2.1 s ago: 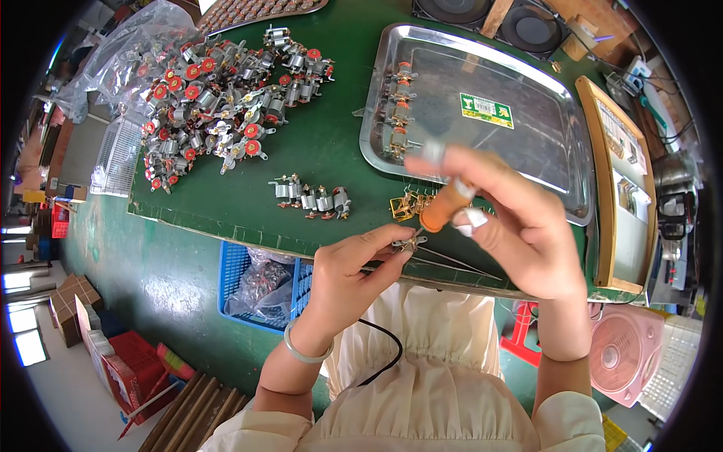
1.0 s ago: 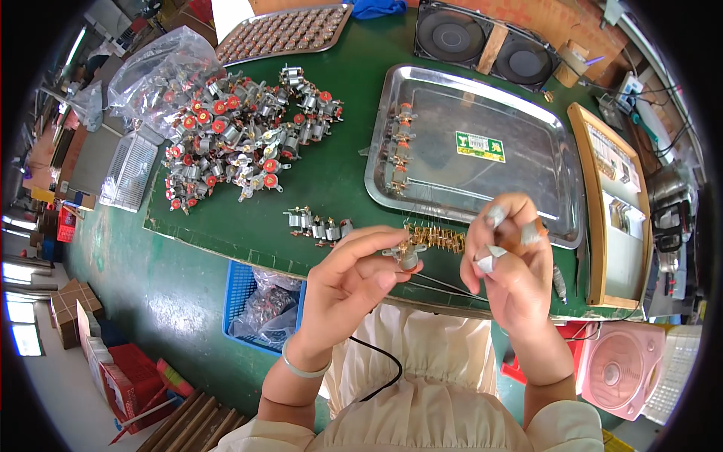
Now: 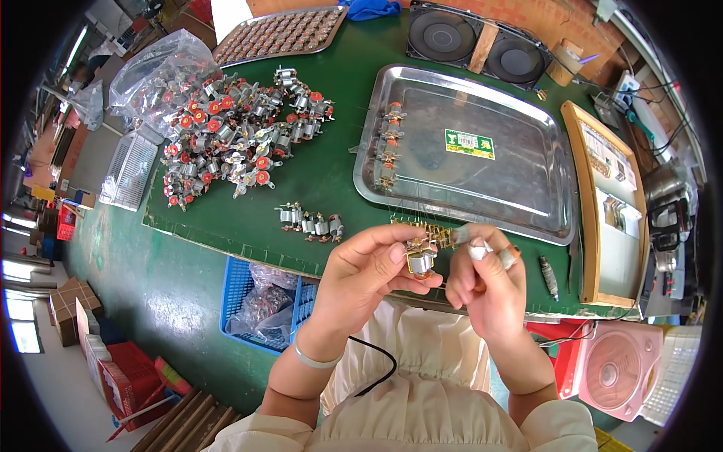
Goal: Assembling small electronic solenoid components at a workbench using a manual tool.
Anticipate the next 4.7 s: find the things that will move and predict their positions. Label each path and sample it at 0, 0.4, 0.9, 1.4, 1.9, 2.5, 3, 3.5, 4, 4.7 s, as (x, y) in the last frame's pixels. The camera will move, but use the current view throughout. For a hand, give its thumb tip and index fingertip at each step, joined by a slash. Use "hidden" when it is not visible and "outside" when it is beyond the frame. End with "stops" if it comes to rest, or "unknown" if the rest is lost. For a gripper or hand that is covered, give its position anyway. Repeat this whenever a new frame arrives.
orange-handled screwdriver: (503, 259) (469, 279) (472, 274) (471, 274) (471, 275) (491, 300) (469, 303) (486, 292) (455, 277) (456, 275)
small metal solenoid with red cap: (420, 259) (418, 259) (417, 257) (419, 252) (414, 252) (396, 237) (406, 238) (402, 240) (411, 240) (410, 242)
metal tweezers: hidden hidden hidden hidden hidden (461, 273) (437, 268) (436, 284) (430, 257) hidden
left hand: (398, 245)/(417, 231) (399, 255)/(404, 239) (394, 255)/(398, 239) unknown
right hand: (475, 247)/(458, 236) (428, 274)/(418, 272) (433, 281)/(424, 257) (436, 269)/(432, 247) (429, 273)/(428, 249) (461, 290)/(462, 264) (449, 284)/(441, 265) (450, 298)/(440, 283) (432, 274)/(435, 250) (437, 268)/(432, 253)

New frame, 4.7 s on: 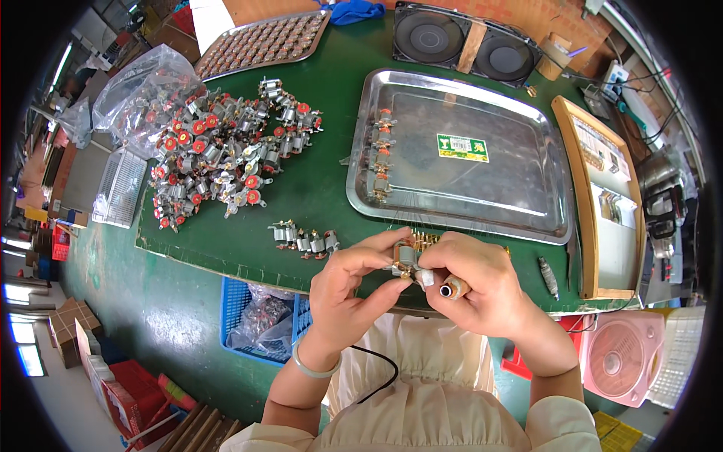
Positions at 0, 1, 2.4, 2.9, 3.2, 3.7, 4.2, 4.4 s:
orange-handled screwdriver: (454, 287) (400, 108) (350, 277) (427, 284) (486, 283) (483, 303) (529, 278) (517, 278)
small metal solenoid with red cap: (406, 257) (385, 102) stops
small metal solenoid with red cap: (331, 242) (328, 246) (330, 264) (390, 284) (420, 283) (448, 278) (411, 254) (414, 257)
left hand: (406, 287)/(384, 255) (318, 258)/(318, 240) (324, 277)/(330, 245) (393, 287)/(373, 273) (413, 298)/(410, 266) (433, 278)/(438, 262) (396, 256)/(398, 236) (397, 256)/(402, 241)
right hand: (434, 281)/(429, 268) (405, 111)/(397, 106) (351, 284)/(363, 264) (399, 289)/(388, 288) (441, 288)/(444, 267) (464, 287)/(469, 267) (519, 267)/(522, 240) (514, 268)/(514, 241)

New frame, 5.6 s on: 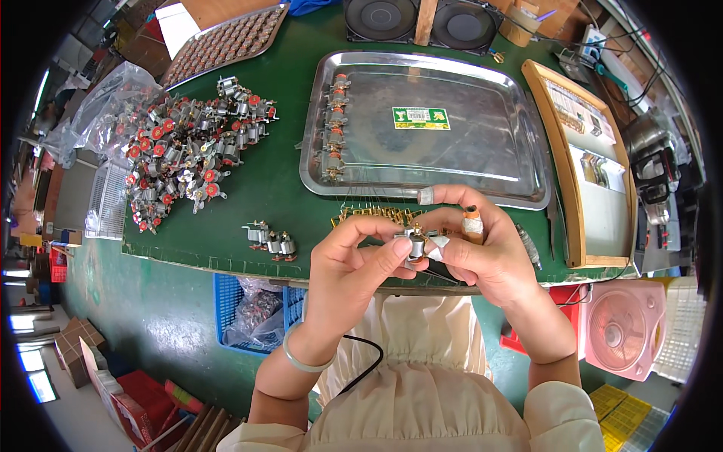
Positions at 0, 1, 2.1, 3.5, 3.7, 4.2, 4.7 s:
orange-handled screwdriver: (472, 227) (469, 230) (400, 261) (399, 262) (461, 221) (391, 217) (383, 209)
small metal solenoid with red cap: (415, 245) (412, 236) (320, 216) (313, 233) (333, 247) (364, 257) (363, 257)
small brass frame with pin: (417, 232) (408, 223) (335, 226) (327, 239) (330, 242) hidden hidden
left hand: (400, 242)/(399, 228) (396, 244)/(390, 221) (304, 232)/(302, 197) (296, 246)/(294, 212) (331, 264)/(320, 228) (361, 270)/(359, 244) (362, 268)/(359, 243)
right hand: (438, 244)/(430, 196) (431, 241)/(437, 189) (400, 275)/(399, 240) (403, 246)/(404, 247) (449, 235)/(458, 198) (386, 233)/(389, 171) (378, 219)/(378, 163)

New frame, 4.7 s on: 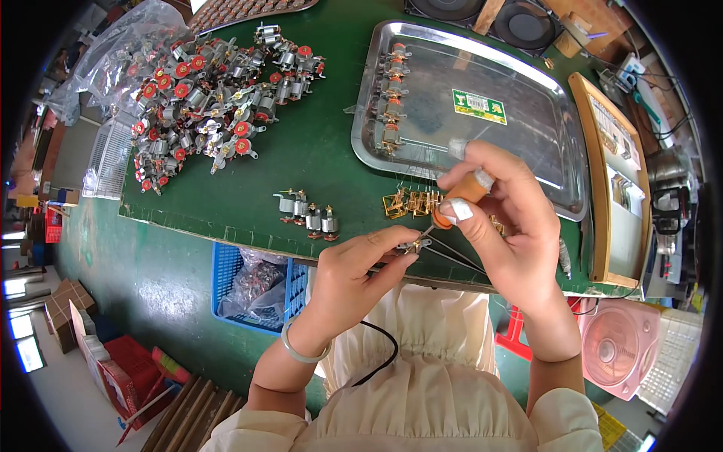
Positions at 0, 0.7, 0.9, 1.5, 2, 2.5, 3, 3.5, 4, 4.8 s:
orange-handled screwdriver: (461, 199) (457, 197) (464, 201) (484, 215) (508, 252) (515, 254) (555, 250) (516, 235) (483, 217) (484, 207)
small metal solenoid with red cap: (412, 245) (415, 245) (413, 245) (412, 247) (422, 251) (432, 256) (432, 250) (422, 250) stops
left hand: (407, 257)/(411, 230) (408, 256)/(411, 229) (407, 255)/(410, 230) (407, 257)/(410, 233) (394, 238)/(418, 216) (403, 241)/(429, 220) (412, 252)/(426, 211) (411, 262)/(422, 236) stops
right hand: (451, 208)/(463, 148) (455, 203)/(461, 139) (453, 208)/(454, 146) (468, 190)/(506, 202) (464, 250)/(453, 228) (473, 240)/(466, 227) (543, 261)/(541, 221) (509, 255)/(540, 171) (473, 234)/(494, 165) (487, 221)/(496, 154)

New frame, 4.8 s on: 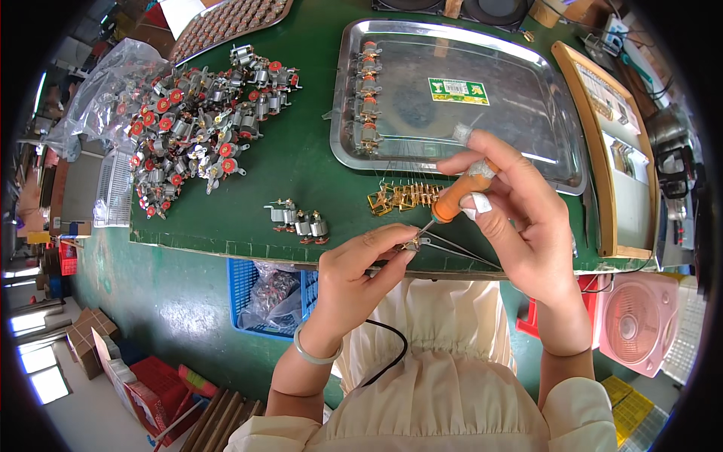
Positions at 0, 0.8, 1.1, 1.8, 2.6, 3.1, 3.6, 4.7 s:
orange-handled screwdriver: (462, 192) (488, 215) (492, 244) (505, 233) (484, 288) (475, 287) (488, 260) (463, 236)
small metal solenoid with red cap: (412, 243) (410, 244) (396, 242) (407, 247) (417, 243) (414, 237) (409, 239) (416, 248)
small brass frame with pin: hidden hidden (387, 246) (396, 250) (411, 245) (409, 229) (405, 233) hidden
left hand: (406, 255)/(410, 229) (403, 255)/(407, 228) (369, 242)/(387, 214) (376, 237)/(403, 212) (391, 239)/(406, 216) (407, 256)/(396, 214) (387, 238)/(393, 214) (405, 255)/(405, 242)
right hand: (468, 207)/(467, 136) (463, 201)/(510, 201) (447, 253)/(440, 222) (463, 222)/(445, 210) (447, 252)/(446, 231) (444, 249)/(443, 221) (453, 260)/(453, 226) (462, 256)/(479, 200)

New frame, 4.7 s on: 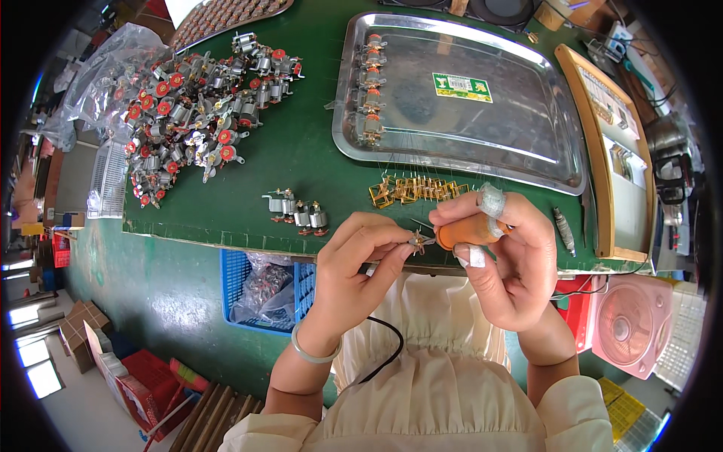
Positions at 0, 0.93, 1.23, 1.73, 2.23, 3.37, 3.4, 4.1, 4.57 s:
orange-handled screwdriver: (470, 231) (469, 235) (471, 236) (525, 235) (478, 262) (485, 239) (485, 239) (485, 242) hidden
small metal solenoid with red cap: (418, 242) (418, 242) (418, 242) (412, 229) (429, 230) (427, 223) (429, 223) (429, 225) (415, 211)
metal tweezers: (427, 226) (427, 226) (427, 226) (427, 226) (427, 226) hidden hidden hidden (440, 242)
small brass frame with pin: hidden hidden hidden hidden hidden (417, 229) (417, 228) (419, 226) (408, 209)
right hand: (467, 251)/(489, 194) (474, 253)/(485, 203) (462, 253)/(481, 209) (506, 238)/(533, 194) (438, 246)/(443, 213) (444, 250)/(436, 218) (444, 250)/(436, 217) (445, 251)/(442, 223) (454, 251)/(465, 238)

